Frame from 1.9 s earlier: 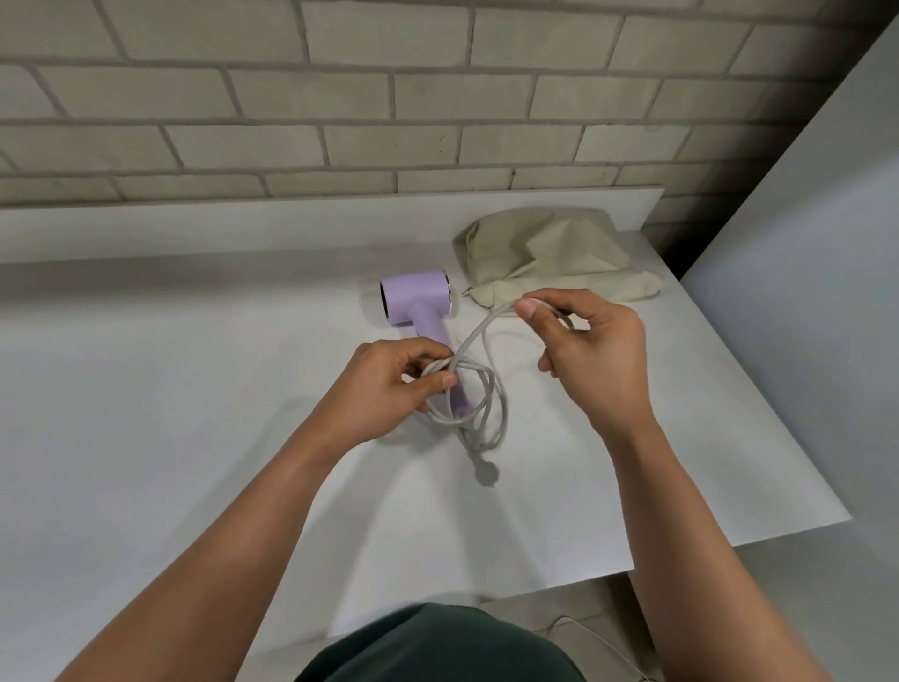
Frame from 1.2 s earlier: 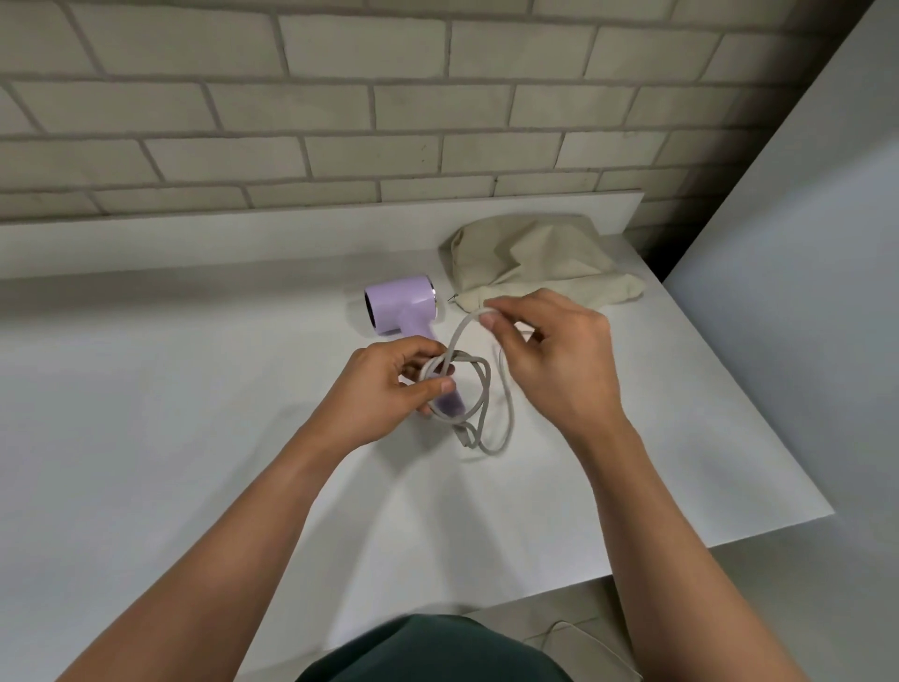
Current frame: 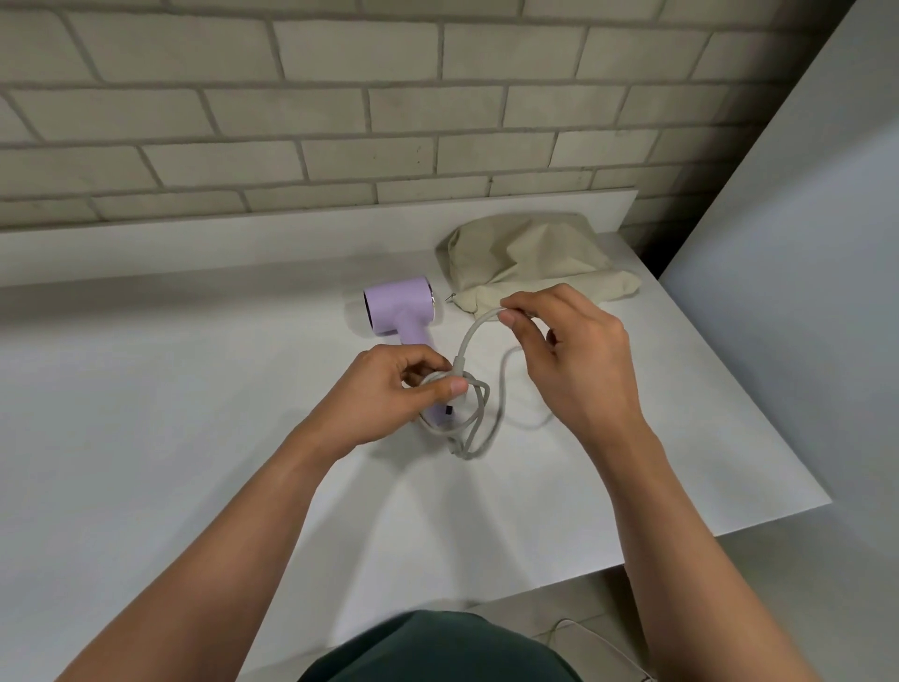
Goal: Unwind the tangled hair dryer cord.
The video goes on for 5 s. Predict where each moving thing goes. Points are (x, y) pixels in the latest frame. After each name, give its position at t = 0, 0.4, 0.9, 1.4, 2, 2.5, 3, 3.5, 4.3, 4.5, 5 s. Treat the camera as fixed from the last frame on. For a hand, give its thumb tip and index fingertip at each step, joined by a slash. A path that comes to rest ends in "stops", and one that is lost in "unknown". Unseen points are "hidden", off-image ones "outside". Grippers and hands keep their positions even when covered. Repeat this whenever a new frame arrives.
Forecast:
grey power cord with plug: (471, 387) (503, 394) (523, 407) (516, 409) (489, 408) (485, 410) (482, 406) (481, 405) (490, 399) stops
left hand: (464, 381)/(454, 385) (446, 398)/(454, 393) (439, 407)/(461, 402) (449, 399)/(464, 410) (443, 398)/(455, 324) (451, 354)/(451, 375) (430, 350)/(440, 359) (450, 352)/(452, 355) (453, 351)/(443, 365) (455, 335)/(444, 347) (434, 337)/(461, 310)
right hand: (513, 307)/(510, 304) (593, 325)/(585, 318) (649, 420)/(642, 420) (597, 400)/(593, 381) (466, 384)/(448, 371) (461, 387)/(456, 375) (466, 389)/(460, 383) (467, 383)/(463, 377) (484, 376)/(478, 363) (492, 372)/(485, 361) (491, 377)/(487, 365)

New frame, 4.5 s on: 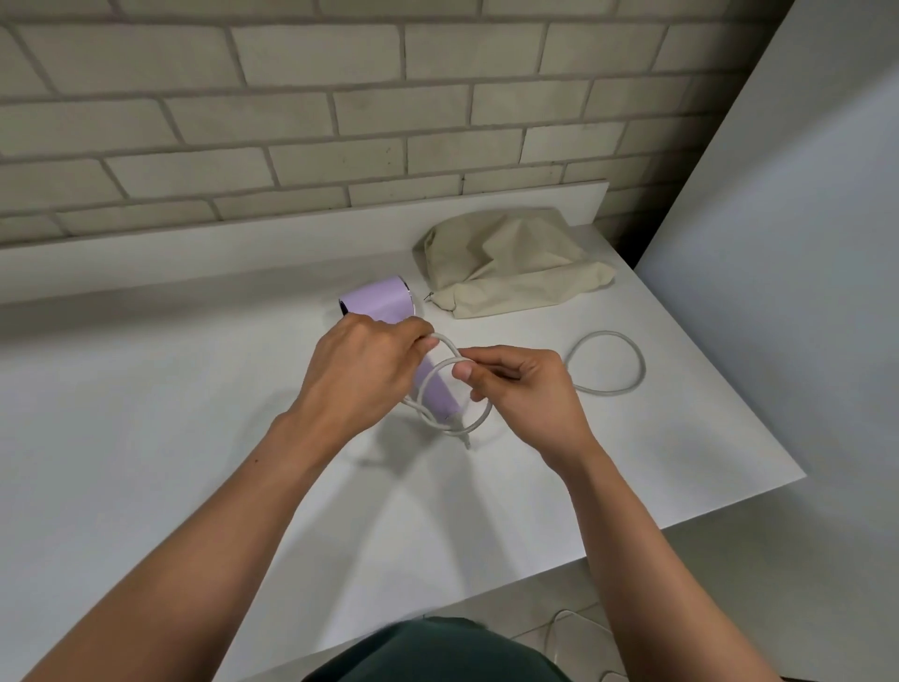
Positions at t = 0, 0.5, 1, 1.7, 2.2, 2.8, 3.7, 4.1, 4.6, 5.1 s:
grey power cord with plug: (468, 389) (465, 389) (457, 385) (458, 409) (433, 395) (431, 390) (433, 391) (427, 413) (438, 397) (428, 424)
left hand: (426, 332)/(418, 346) (408, 336)/(433, 308) (410, 309)/(403, 324) (447, 338)/(435, 354) (396, 335)/(405, 314) (392, 298)/(386, 316) (387, 286)/(382, 294) (439, 338)/(440, 351) (389, 272)/(399, 293) (441, 340)/(446, 344)

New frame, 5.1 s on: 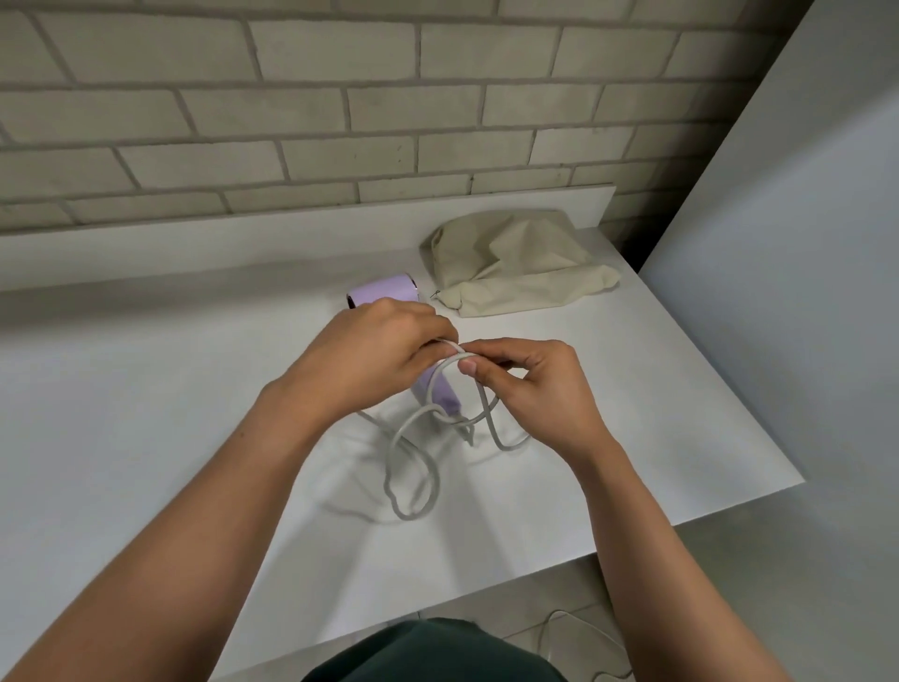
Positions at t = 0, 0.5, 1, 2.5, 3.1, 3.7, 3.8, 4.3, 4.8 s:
grey power cord with plug: (437, 419) (437, 413) (439, 412) (423, 412) (414, 424) (392, 434) (397, 433) (403, 426) (414, 421)
left hand: (453, 337)/(457, 341) (388, 299)/(402, 297) (452, 315)/(458, 312) (454, 337)/(471, 334) (392, 384)/(409, 385) (423, 448)/(439, 413) (408, 433)/(427, 416) (437, 394)/(450, 387) (427, 376)/(437, 382)
right hand: (469, 361)/(461, 349) (487, 369)/(482, 356) (494, 360)/(489, 348) (476, 355)/(470, 341) (478, 354)/(474, 346) (455, 365)/(444, 362) (456, 367)/(443, 364) (450, 398)/(444, 372) (443, 401)/(442, 370)

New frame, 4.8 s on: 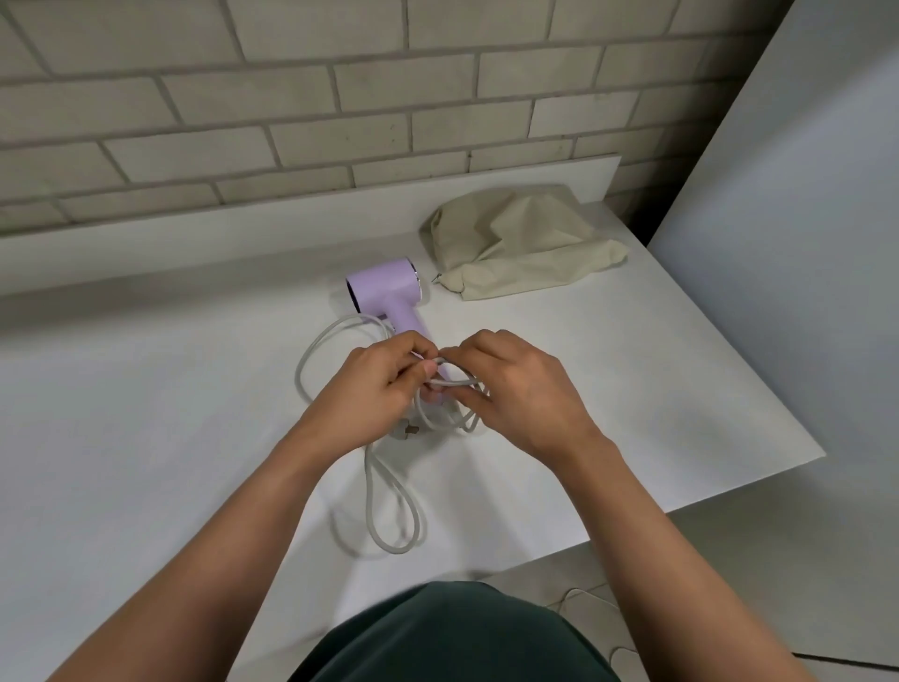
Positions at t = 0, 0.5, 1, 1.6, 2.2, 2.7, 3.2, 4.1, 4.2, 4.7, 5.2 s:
grey power cord with plug: (417, 408) (421, 390) (428, 382) (440, 371) (433, 382) (450, 374) (446, 388) (464, 378) (466, 378) (460, 393) (465, 387)
left hand: (429, 362)/(439, 367) (421, 357)/(433, 352) (410, 347)/(426, 352) (415, 364)/(432, 365) (427, 346)/(435, 351) (436, 356)/(436, 381) (453, 361)/(457, 379) (454, 366)/(447, 388) (460, 366)/(460, 382) (461, 364)/(464, 374) (441, 353)/(449, 365)
right hand: (447, 386)/(445, 355) (467, 350)/(458, 345) (482, 343)/(468, 309) (518, 295)/(507, 282) (458, 356)/(456, 346) (507, 295)/(508, 296) (463, 351)/(459, 346) (547, 265)/(540, 257) (556, 261)/(549, 252) (475, 350)/(458, 350) (534, 290)/(525, 274)

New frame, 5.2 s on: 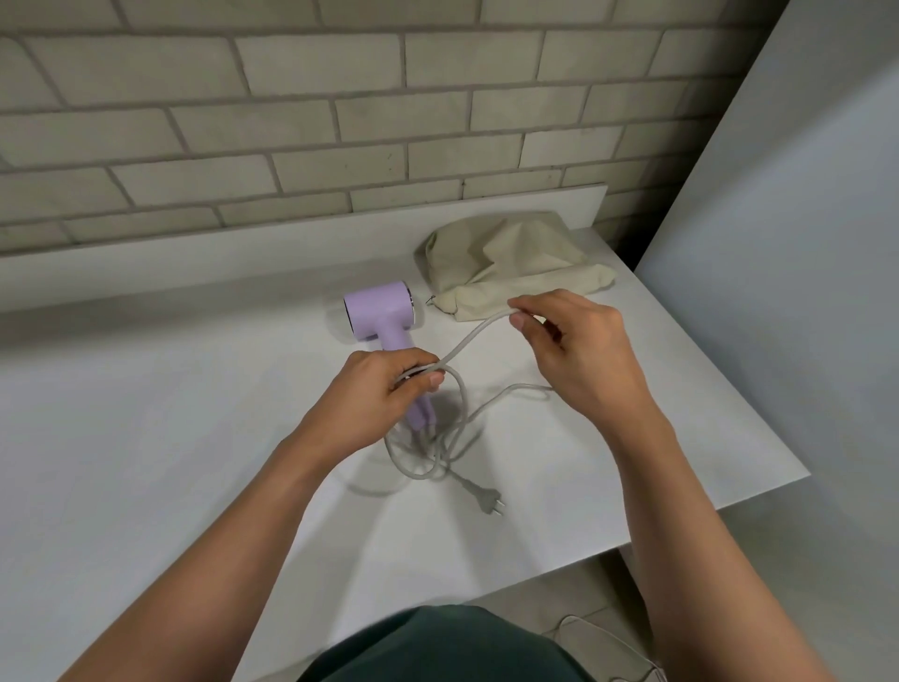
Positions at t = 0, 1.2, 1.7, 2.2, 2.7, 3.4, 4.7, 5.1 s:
grey power cord with plug: (457, 405) (457, 406) (463, 401) (481, 400) (476, 408) (545, 402) (580, 432) (578, 435)
left hand: (433, 372)/(441, 383) (443, 379)/(444, 395) (447, 370)/(451, 395) (450, 375)/(437, 401) (436, 342)/(446, 387) (495, 452)/(474, 454) (514, 505)/(521, 495) (514, 475)/(520, 464)
right hand: (523, 312)/(514, 297) (459, 351)/(443, 348) (517, 324)/(481, 272) (513, 295)/(502, 290) (498, 322)/(491, 321) (609, 385)/(600, 383) (582, 383)/(579, 381) (589, 411)/(544, 363)

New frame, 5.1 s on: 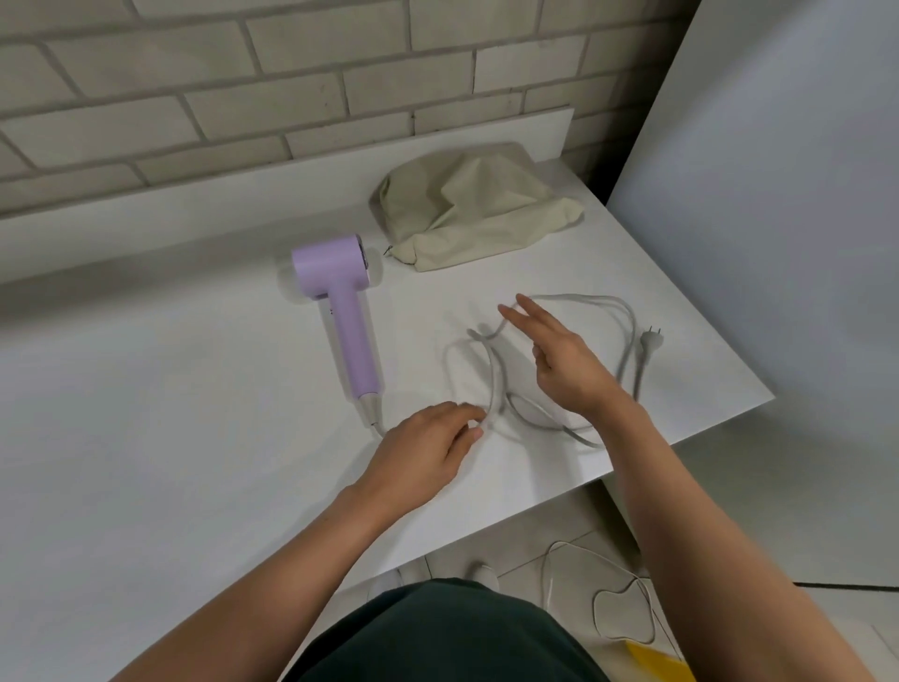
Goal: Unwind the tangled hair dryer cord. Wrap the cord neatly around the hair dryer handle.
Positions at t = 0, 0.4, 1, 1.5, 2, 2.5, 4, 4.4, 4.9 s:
purple hair dryer: (343, 297) (343, 297) (342, 293) (292, 275) (245, 247) (218, 249) (255, 272) (236, 262) (205, 277)
grey power cord with plug: (541, 380) (521, 359) (492, 388) (505, 337) (494, 305) (490, 308) (508, 325) (489, 337) (502, 361)
left hand: (476, 426)/(483, 414) (457, 390)/(455, 389) (335, 340)/(358, 336) (333, 312)/(353, 300) (352, 307)/(341, 269) (351, 275)/(381, 182) (340, 307)/(383, 258) (341, 270)/(388, 206) (328, 272)/(370, 228)
right hand: (554, 354)/(505, 309) (469, 384)/(432, 367) (481, 398)/(476, 364) (480, 311)/(450, 294) (387, 214)/(415, 202) (388, 205)/(425, 215) (422, 246)/(418, 248) (445, 266)/(426, 259) (396, 304)/(383, 304)

